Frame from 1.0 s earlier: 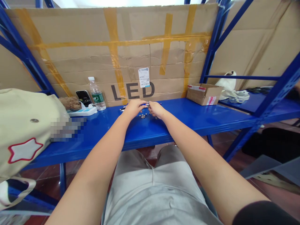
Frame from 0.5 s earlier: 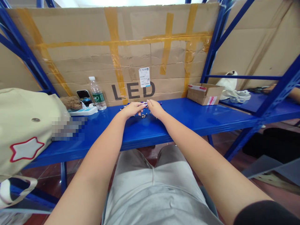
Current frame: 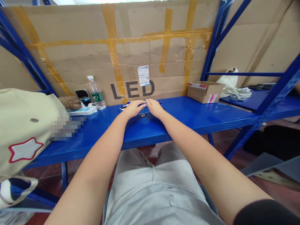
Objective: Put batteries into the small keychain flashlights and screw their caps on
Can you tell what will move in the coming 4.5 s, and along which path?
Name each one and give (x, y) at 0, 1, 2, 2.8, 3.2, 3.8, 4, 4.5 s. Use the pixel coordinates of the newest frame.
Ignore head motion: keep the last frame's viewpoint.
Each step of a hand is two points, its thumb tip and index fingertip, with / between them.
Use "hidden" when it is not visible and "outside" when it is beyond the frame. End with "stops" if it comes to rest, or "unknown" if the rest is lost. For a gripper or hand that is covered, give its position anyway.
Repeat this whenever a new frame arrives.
purple keychain flashlight: (143, 103) (133, 108) hidden hidden hidden hidden hidden hidden
left hand: (146, 105)/(147, 106) (134, 111)/(136, 110) (130, 109)/(128, 110) (136, 105)/(139, 104) (138, 105)/(140, 104) (139, 105)/(142, 105) (140, 107)/(143, 107) (136, 107)/(139, 106)
right hand: (146, 100)/(145, 105) (154, 106)/(157, 106) (153, 107)/(154, 108) (139, 105)/(141, 109) (143, 107)/(142, 108) (145, 104)/(143, 107) (149, 99)/(148, 102) (156, 100)/(157, 103)

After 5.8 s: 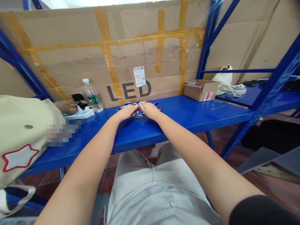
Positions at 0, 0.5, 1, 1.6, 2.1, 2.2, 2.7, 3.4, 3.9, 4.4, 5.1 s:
red keychain flashlight: (138, 108) (138, 106) (138, 107) (132, 111) (128, 107) (127, 105) hidden hidden hidden hidden hidden
left hand: (140, 105)/(137, 113) (141, 108)/(140, 109) (141, 108)/(138, 112) (138, 113)/(135, 116) (133, 106)/(133, 108) (129, 103)/(130, 105) (123, 112)/(124, 113) (133, 105)/(133, 105) (138, 105)/(139, 102) (139, 104)/(140, 101) (142, 104)/(141, 103)
right hand: (140, 104)/(140, 108) (140, 104)/(139, 108) (140, 105)/(140, 109) (143, 110)/(145, 113) (144, 112)/(147, 113) (144, 112)/(147, 113) (143, 110)/(146, 112) (142, 108)/(140, 101) (140, 104)/(140, 109) (141, 102)/(140, 106) (143, 99)/(143, 102)

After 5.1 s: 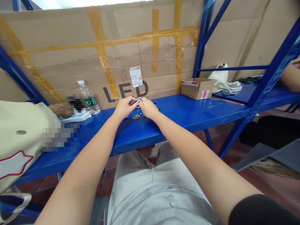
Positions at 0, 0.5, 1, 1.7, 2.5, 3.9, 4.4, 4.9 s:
light purple keychain flashlight: (135, 103) (134, 108) (136, 106) (136, 105) (128, 112) hidden hidden hidden
left hand: (139, 104)/(138, 104) (138, 110)/(139, 107) (140, 107)/(139, 106) (139, 108)/(136, 108) (133, 115)/(133, 114) (134, 105)/(137, 103) (134, 106)/(133, 108) (138, 106)/(140, 108)
right hand: (140, 100)/(140, 102) (151, 105)/(154, 107) (140, 99)/(138, 107) (139, 103)/(138, 108) (138, 111)/(140, 113) (138, 104)/(139, 109) (139, 103)/(141, 108) (140, 102)/(139, 103)

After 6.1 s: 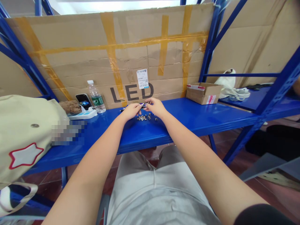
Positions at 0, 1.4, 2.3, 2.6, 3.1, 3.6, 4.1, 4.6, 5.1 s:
right hand: (147, 105)/(144, 102) (145, 107)/(146, 108) (144, 106)/(147, 107) (145, 107)/(146, 109) (146, 106)/(147, 105) (144, 107)/(146, 107) (145, 108)/(146, 109) (144, 105)/(145, 107) (147, 102)/(146, 103)

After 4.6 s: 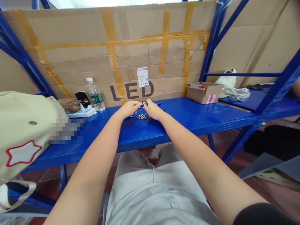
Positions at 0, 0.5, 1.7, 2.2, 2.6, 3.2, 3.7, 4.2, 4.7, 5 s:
black keychain flashlight: (142, 104) (143, 103) (141, 105) (141, 104) (135, 110) (126, 110) (127, 117) stops
left hand: (143, 104)/(138, 110) (144, 103)/(140, 111) (144, 106)/(146, 105) (144, 104)/(142, 108) (140, 115)/(140, 114) (127, 113)/(130, 112) (132, 108)/(133, 108) (138, 107)/(138, 107) (140, 103)/(142, 102) (141, 103)/(142, 102)
right hand: (144, 104)/(145, 105) (148, 100)/(146, 102) (146, 100)/(148, 108) (146, 101)/(147, 107) (143, 112)/(147, 116) (145, 115)/(149, 116) (149, 106)/(149, 110) (148, 105)/(147, 103) (143, 106)/(143, 106) (142, 105)/(142, 105)

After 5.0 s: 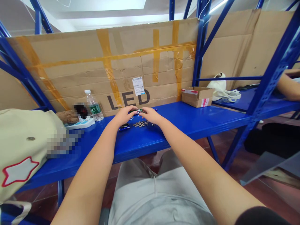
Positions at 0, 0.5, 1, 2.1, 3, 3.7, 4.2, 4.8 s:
left hand: (137, 111)/(139, 111) (136, 112)/(138, 112) (136, 112)/(137, 112) (137, 112)/(141, 110) (139, 114)/(142, 113) (140, 114)/(141, 113) (139, 110)/(137, 116) (140, 112)/(136, 121)
right hand: (139, 113)/(138, 113) (142, 114)/(142, 115) (137, 119)/(143, 98) (143, 114)/(143, 113) (145, 114)/(144, 113) (145, 108)/(144, 115) (142, 108)/(142, 114) (140, 112)/(141, 115)

